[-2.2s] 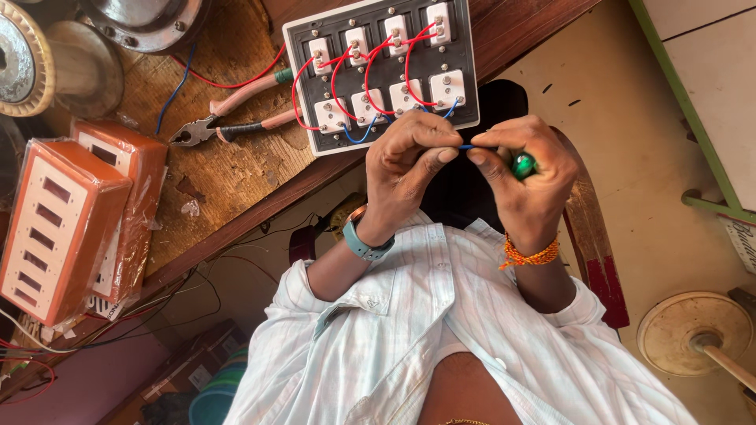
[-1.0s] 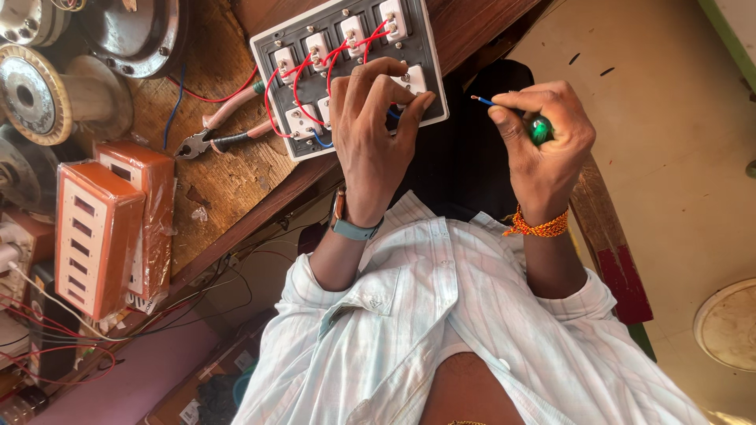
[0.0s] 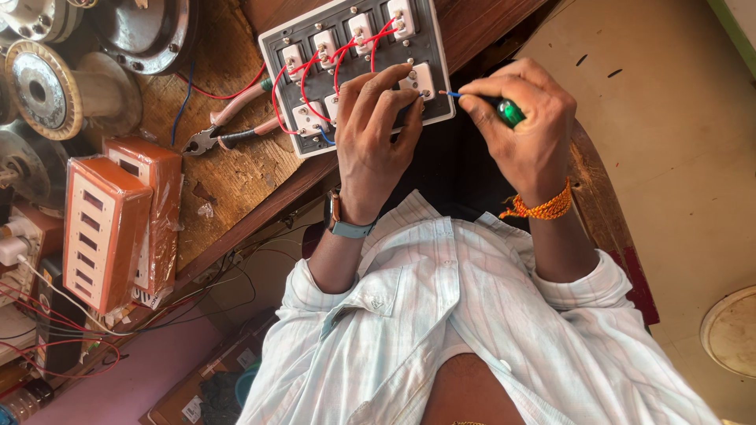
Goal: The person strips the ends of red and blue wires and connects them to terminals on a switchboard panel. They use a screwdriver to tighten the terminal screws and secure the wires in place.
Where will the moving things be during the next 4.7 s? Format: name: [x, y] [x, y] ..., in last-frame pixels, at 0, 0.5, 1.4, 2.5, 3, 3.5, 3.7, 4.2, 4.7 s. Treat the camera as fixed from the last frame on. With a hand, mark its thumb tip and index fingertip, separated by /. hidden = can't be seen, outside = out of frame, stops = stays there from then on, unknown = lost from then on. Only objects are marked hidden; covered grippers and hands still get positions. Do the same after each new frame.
green-handled screwdriver: [508, 111] [503, 99] [512, 73] [502, 93] [510, 94] [496, 101] [500, 101] [483, 101] [547, 115]
short blue wire: [455, 94] [452, 94] [457, 93] [451, 99] [456, 98] [452, 99] [452, 97] [443, 89] [463, 70]
left hand: [419, 102]/[412, 95] [423, 107]/[415, 102] [434, 102]/[422, 94] [429, 101]/[421, 95] [427, 108]/[424, 92] [430, 106]/[428, 98] [426, 104]/[428, 93] [424, 95]/[420, 88] [422, 94]/[417, 89]
right hand: [460, 96]/[469, 89] [463, 95]/[466, 85] [466, 91]/[471, 80] [458, 96]/[462, 86] [463, 96]/[469, 80] [452, 87]/[465, 83] [451, 91]/[461, 82] [441, 81]/[449, 71] [510, 104]/[512, 67]

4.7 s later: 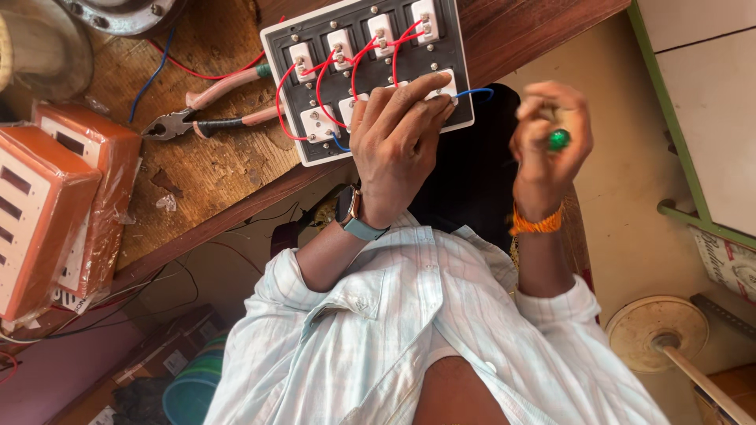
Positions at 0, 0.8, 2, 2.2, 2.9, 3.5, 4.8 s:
green-handled screwdriver: [558, 139] [558, 145] [481, 94] [480, 100] [463, 66] [443, 83] [457, 80]
left hand: [446, 105]/[443, 100] [439, 98]/[436, 89] [435, 99]/[429, 95] [435, 99]/[430, 95] [432, 98]/[426, 93] [430, 99]/[424, 97] [436, 98]/[434, 88]
right hand: [527, 125]/[526, 91] [542, 145]/[614, 104] [482, 89]/[508, 76] [481, 90]/[513, 79] [454, 93]/[469, 55] [429, 104]/[427, 50] [440, 106]/[428, 64]

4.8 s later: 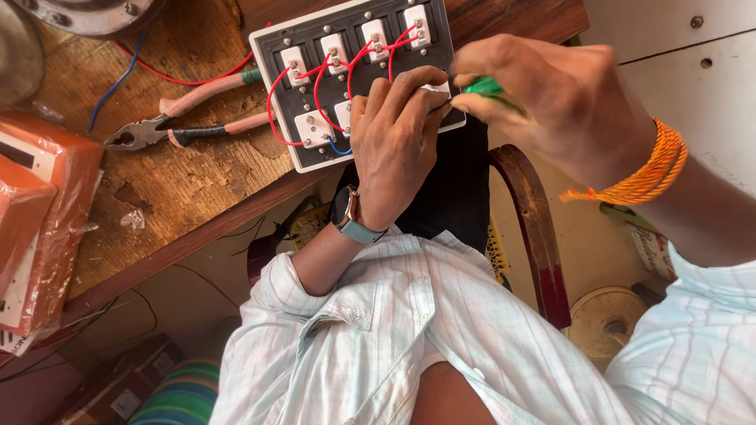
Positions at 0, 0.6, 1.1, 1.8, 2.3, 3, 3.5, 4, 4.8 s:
green-handled screwdriver: [476, 89] [476, 97] [480, 91] [469, 94] outside outside stops
loose red wire: [191, 83] [191, 83] [191, 83] [191, 83] [191, 83] [161, 80] [253, 88] [427, 191] [432, 156]
left hand: [439, 107]/[440, 98] [439, 107]/[439, 96] [438, 105]/[441, 97] [435, 100]/[433, 99] [363, 134]/[355, 113] [236, 44]/[231, 47] [224, 162]/[225, 154] [391, 222]/[382, 212] [367, 218]/[364, 201]
right hand: [458, 113]/[457, 72] [463, 116]/[457, 83] [449, 100]/[494, 69] [445, 98]/[472, 72] outside [562, 32]/[558, 20] [520, 213]/[509, 202] [699, 421]/[684, 415] [388, 227]/[383, 191]

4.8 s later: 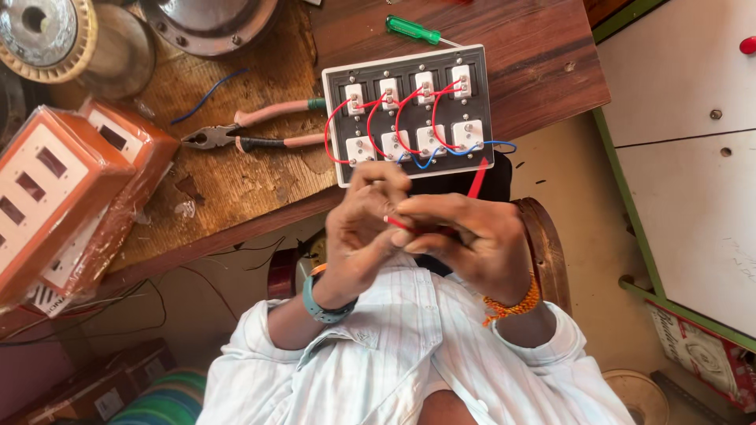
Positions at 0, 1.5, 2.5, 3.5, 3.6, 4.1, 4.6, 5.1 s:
loose red wire: [472, 192] [569, 344] [632, 163] [545, 215] [547, 215] [531, 209] [535, 211] [603, 220]
left hand: [407, 238]/[406, 223] [409, 245]/[411, 245] [505, 268]/[494, 225] [527, 212]/[530, 212] [525, 213]/[526, 215] [513, 210]/[513, 210] [505, 207]/[512, 202] [501, 212]/[511, 202]
right hand: [422, 251]/[422, 218] outside [589, 212]/[601, 212] [536, 214]/[550, 207] [533, 211]/[547, 207] [517, 208]/[529, 199] [511, 212]/[525, 196] [511, 206]/[527, 202]

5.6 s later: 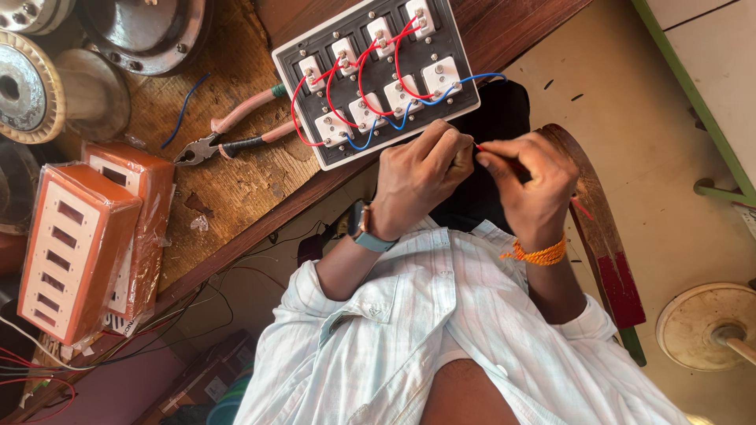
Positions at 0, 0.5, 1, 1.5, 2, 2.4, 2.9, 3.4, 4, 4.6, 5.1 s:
loose red wire: [481, 148] [499, 146] [485, 152] [491, 115] [497, 75] outside [469, 37] [464, 16] [487, 16] stops
left hand: [466, 145]/[461, 146] [478, 150]/[493, 134] [474, 155]/[478, 149] [470, 157]/[462, 158] [435, 107]/[418, 70] [407, 24]/[394, 3] [408, 26]/[401, 13] [406, 29]/[404, 12] [411, 28]/[408, 12] [414, 25]/[411, 10] [416, 24]/[417, 11]
right hand: [480, 151]/[489, 142] [501, 151]/[508, 145] [483, 153]/[494, 150] [475, 162]/[482, 155] [498, 74]/[498, 69] outside [453, 31]/[464, 27] [450, 19]/[454, 6] [449, 19]/[455, 8] [446, 23]/[454, 9] [451, 19]/[457, 8]

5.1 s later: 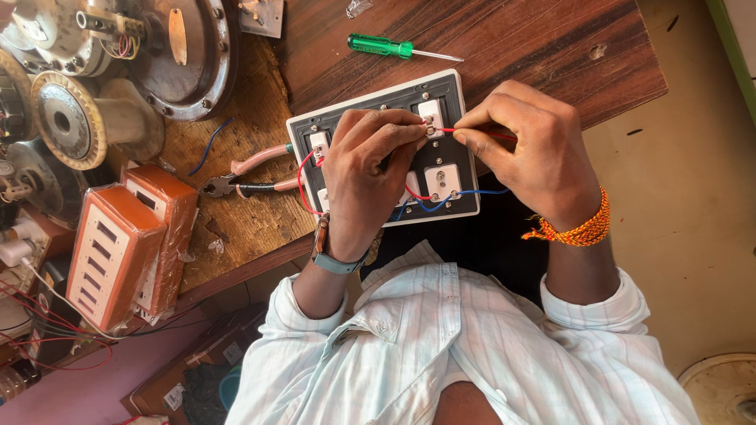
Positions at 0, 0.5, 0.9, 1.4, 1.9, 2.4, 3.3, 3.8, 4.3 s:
loose red wire: [490, 133] [483, 134] [494, 135] [467, 130] [454, 131] [436, 137] [437, 139] [434, 135] [429, 135]
left hand: [422, 138]/[423, 130] [421, 142]/[416, 128] [416, 146]/[419, 131] [414, 142]/[416, 130] [416, 142]/[414, 133] [414, 144]/[413, 135] [414, 145]/[410, 140] [414, 142]/[409, 142] [413, 141]/[403, 135]
right hand: [458, 135]/[465, 126] [458, 135]/[465, 124] [455, 134]/[461, 124] [447, 131]/[451, 117] [439, 130]/[446, 122] [434, 135]/[442, 129] [437, 135]/[448, 128] [431, 129]/[446, 126] [428, 137]/[434, 131]

